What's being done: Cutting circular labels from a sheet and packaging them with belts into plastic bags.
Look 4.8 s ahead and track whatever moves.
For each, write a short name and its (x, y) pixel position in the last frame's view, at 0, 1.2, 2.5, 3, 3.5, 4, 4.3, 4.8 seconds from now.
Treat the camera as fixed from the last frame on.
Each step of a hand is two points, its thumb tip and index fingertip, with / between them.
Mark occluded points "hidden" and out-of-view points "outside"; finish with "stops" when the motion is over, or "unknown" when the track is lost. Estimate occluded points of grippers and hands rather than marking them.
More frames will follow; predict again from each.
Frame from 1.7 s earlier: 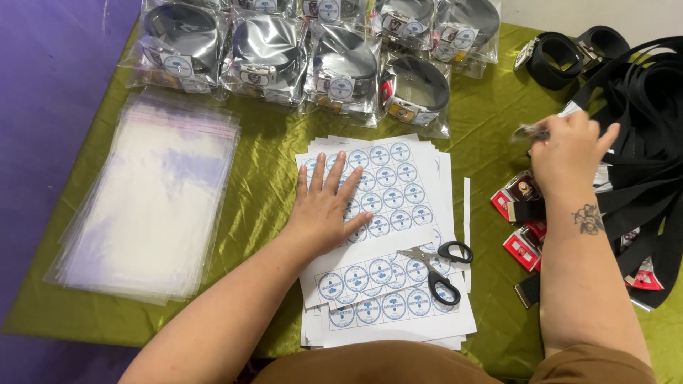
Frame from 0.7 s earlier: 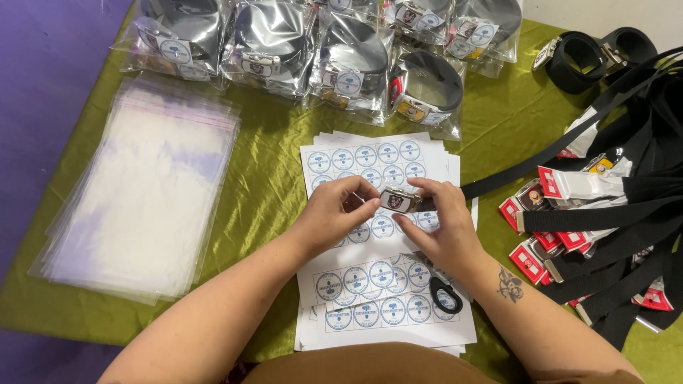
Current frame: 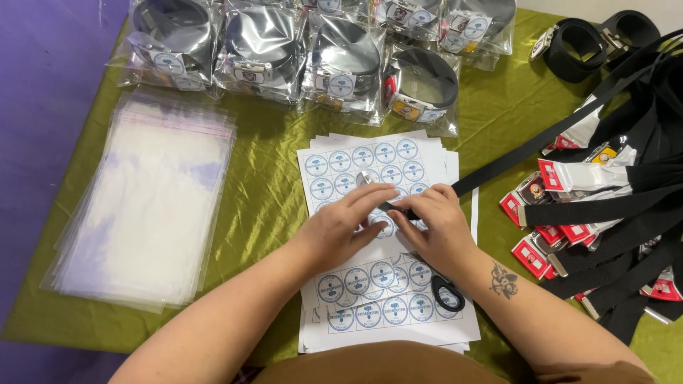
black belt with metal buckle: (486, 174) (462, 181) (390, 207) (382, 201) (306, 194) (310, 200) (311, 203) (369, 218)
left hand: (380, 221)/(396, 188) (347, 184)/(341, 189) (385, 208)/(372, 206) (389, 211)/(371, 194) (383, 231)/(370, 233) (377, 232)/(365, 231) (376, 243)/(371, 233) (359, 222)/(358, 211)
right hand: (390, 211)/(392, 206) (405, 209)/(401, 204) (404, 207)/(392, 197) (409, 202)/(398, 198) (450, 181)/(435, 181) (421, 224)/(394, 220) (421, 196)/(428, 162) (460, 174)/(444, 172)

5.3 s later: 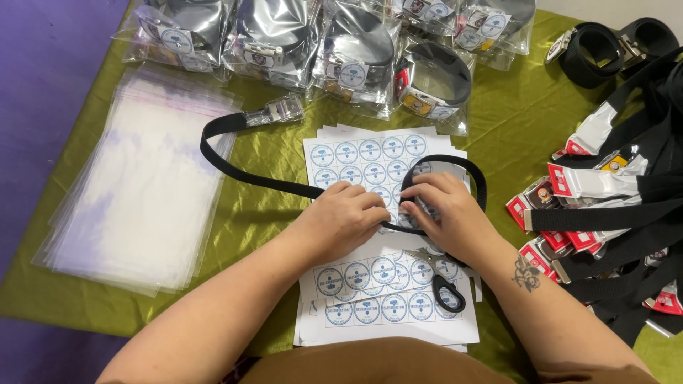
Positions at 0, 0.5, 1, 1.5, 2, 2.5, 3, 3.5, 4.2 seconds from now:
black belt with metal buckle: (393, 226) (383, 201) (386, 178) (382, 183) (389, 181) (390, 178) (385, 181) (395, 179) (391, 184)
left hand: (378, 224)/(383, 217) (370, 216)/(373, 197) (364, 206)/(360, 194) (370, 212)/(362, 201) (368, 210)/(363, 204) (341, 165)/(327, 136) (302, 141)/(300, 118) (354, 187)/(350, 143) (327, 179)/(340, 134)
right hand: (405, 203)/(400, 193) (423, 205)/(415, 209) (430, 196)/(418, 196) (417, 208)/(407, 207) (420, 210)/(407, 211) (402, 220)/(397, 195) (403, 224)/(397, 209) (387, 228)/(385, 205) (431, 201)/(414, 197)

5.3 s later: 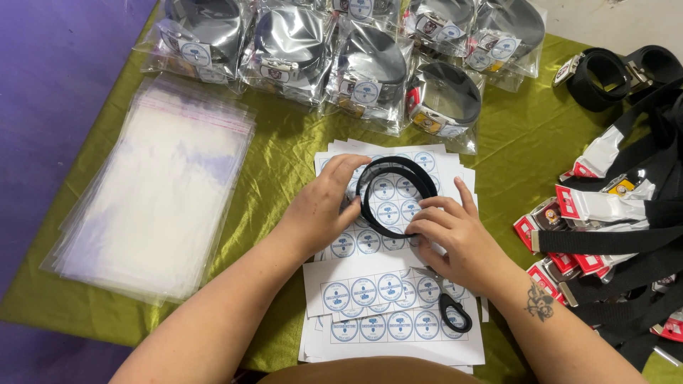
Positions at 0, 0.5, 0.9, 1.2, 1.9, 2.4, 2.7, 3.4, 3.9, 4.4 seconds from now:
black belt with metal buckle: (396, 197) (410, 204) (412, 205) (412, 215) (405, 194) (415, 205) (405, 206) (394, 203) (407, 202) (392, 203)
left hand: (354, 201)/(369, 159) (371, 217)/(383, 178) (369, 213)/(384, 179) (354, 193)/(366, 156) (363, 219)/(377, 202) (375, 223)/(382, 217) (344, 193)/(350, 197) (348, 192)/(370, 188) (371, 215)/(377, 207) (359, 211)/(369, 194)
right hand: (416, 239)/(408, 233) (394, 256)/(394, 221) (394, 252)/(391, 241) (396, 253)/(398, 243) (416, 232)/(403, 227) (397, 242)/(390, 225) (401, 240)/(391, 228) (423, 233)/(408, 236) (403, 238)/(391, 225) (426, 224)/(410, 224)

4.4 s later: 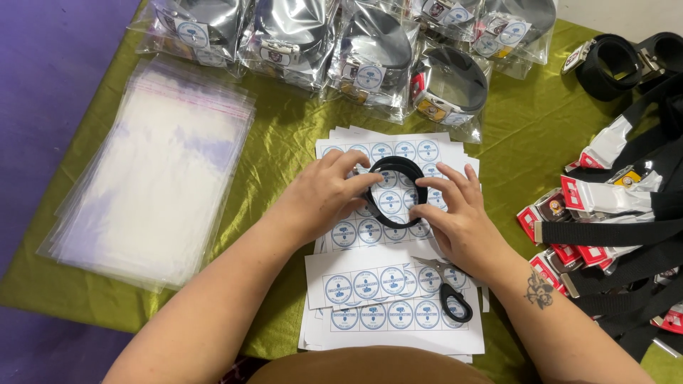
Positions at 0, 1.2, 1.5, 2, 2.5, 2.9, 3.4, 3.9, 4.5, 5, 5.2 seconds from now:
black belt with metal buckle: (395, 192) (417, 179) (421, 180) (421, 184) (421, 184) (424, 181) (420, 179) (417, 198) (431, 220) (425, 200) (427, 198)
clear plastic bag: hidden (153, 181) (280, 129) (320, 154) (322, 149) (327, 143) (350, 141) (351, 115) (339, 95) (341, 106) (374, 118)
left hand: (360, 200)/(371, 183) (245, 129)/(252, 130) (331, 164)/(333, 177) (387, 202)/(385, 202) (349, 182)/(367, 169) (353, 181)/(367, 158) (371, 201)/(417, 215) (355, 166)/(379, 139) (349, 157)/(385, 142) (361, 172)/(402, 152) (395, 201)/(430, 185)
right hand: (428, 214)/(413, 214) (426, 204)/(432, 175) (428, 204)/(432, 175) (428, 202)/(430, 178) (431, 200)/(433, 175) (441, 198)/(440, 177) (437, 201)/(437, 181) (433, 209)/(426, 190) (449, 242)/(449, 226) (443, 211)/(440, 193) (440, 212)/(440, 192)

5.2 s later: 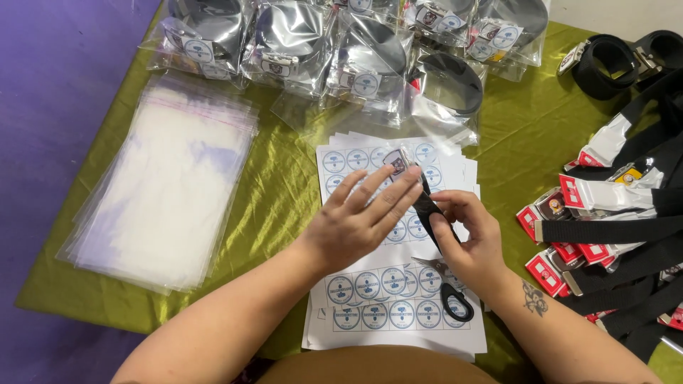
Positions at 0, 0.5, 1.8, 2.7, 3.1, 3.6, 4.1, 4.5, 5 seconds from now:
black belt with metal buckle: (424, 199) (434, 193) (393, 190) (377, 194) (375, 191) (370, 193) stops
clear plastic bag: (368, 123) (347, 135) (347, 187) (335, 189) (340, 189) (345, 193) (352, 200) (359, 202) (361, 200)
left hand: (391, 202)/(423, 186) (395, 203)/(419, 179) (435, 273)/(456, 235) (393, 237)/(388, 164) (391, 241)/(392, 169) (397, 244)/(399, 175) (415, 270)/(429, 204) (324, 146)/(315, 124) (373, 243)/(373, 156)
right hand: (437, 213)/(436, 193) (442, 211)/(437, 200) (423, 212)/(424, 216) (411, 231)/(397, 201) (405, 224)/(404, 192) (409, 227)/(390, 209) (394, 248)/(388, 229) (403, 223)/(401, 207) (398, 230)/(401, 196)

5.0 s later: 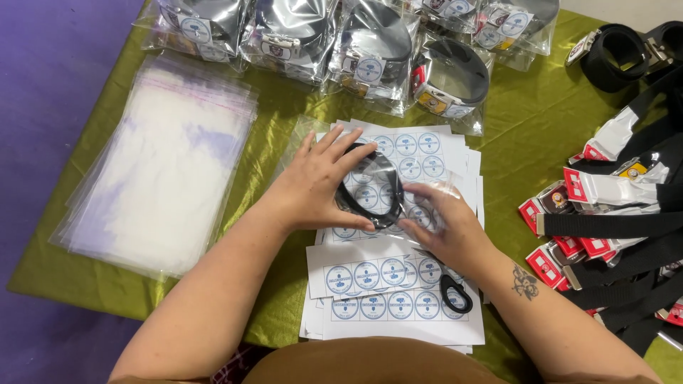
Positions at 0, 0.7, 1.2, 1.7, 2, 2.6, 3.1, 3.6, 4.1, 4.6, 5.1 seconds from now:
black belt with metal buckle: (369, 188) (369, 195) (370, 196) (387, 173) (400, 163) (403, 164) (390, 179) (394, 175) (391, 174) (387, 168) (398, 176)
clear plastic bag: (363, 190) (370, 198) (379, 202) (394, 178) (400, 162) (421, 194) (411, 201) (413, 197) (414, 197) (413, 195) (417, 202)
left hand: (374, 234)/(376, 145) (386, 248)/(390, 162) (384, 186)/(367, 128) (315, 111)/(327, 140) (310, 170)/(359, 127) (393, 196)/(391, 148) (376, 190)/(384, 151) (390, 199)/(386, 145) (394, 209)/(386, 145) (395, 214)/(386, 144) (409, 227)/(397, 152)
right hand: (400, 222)/(404, 186) (392, 234)/(391, 199) (393, 238)/(395, 218) (412, 212)/(424, 206) (419, 213)/(427, 206) (409, 222)/(412, 192) (389, 238)/(401, 212) (406, 218)/(396, 211) (397, 235)/(405, 196) (416, 216)/(430, 193) (404, 231)/(415, 223)

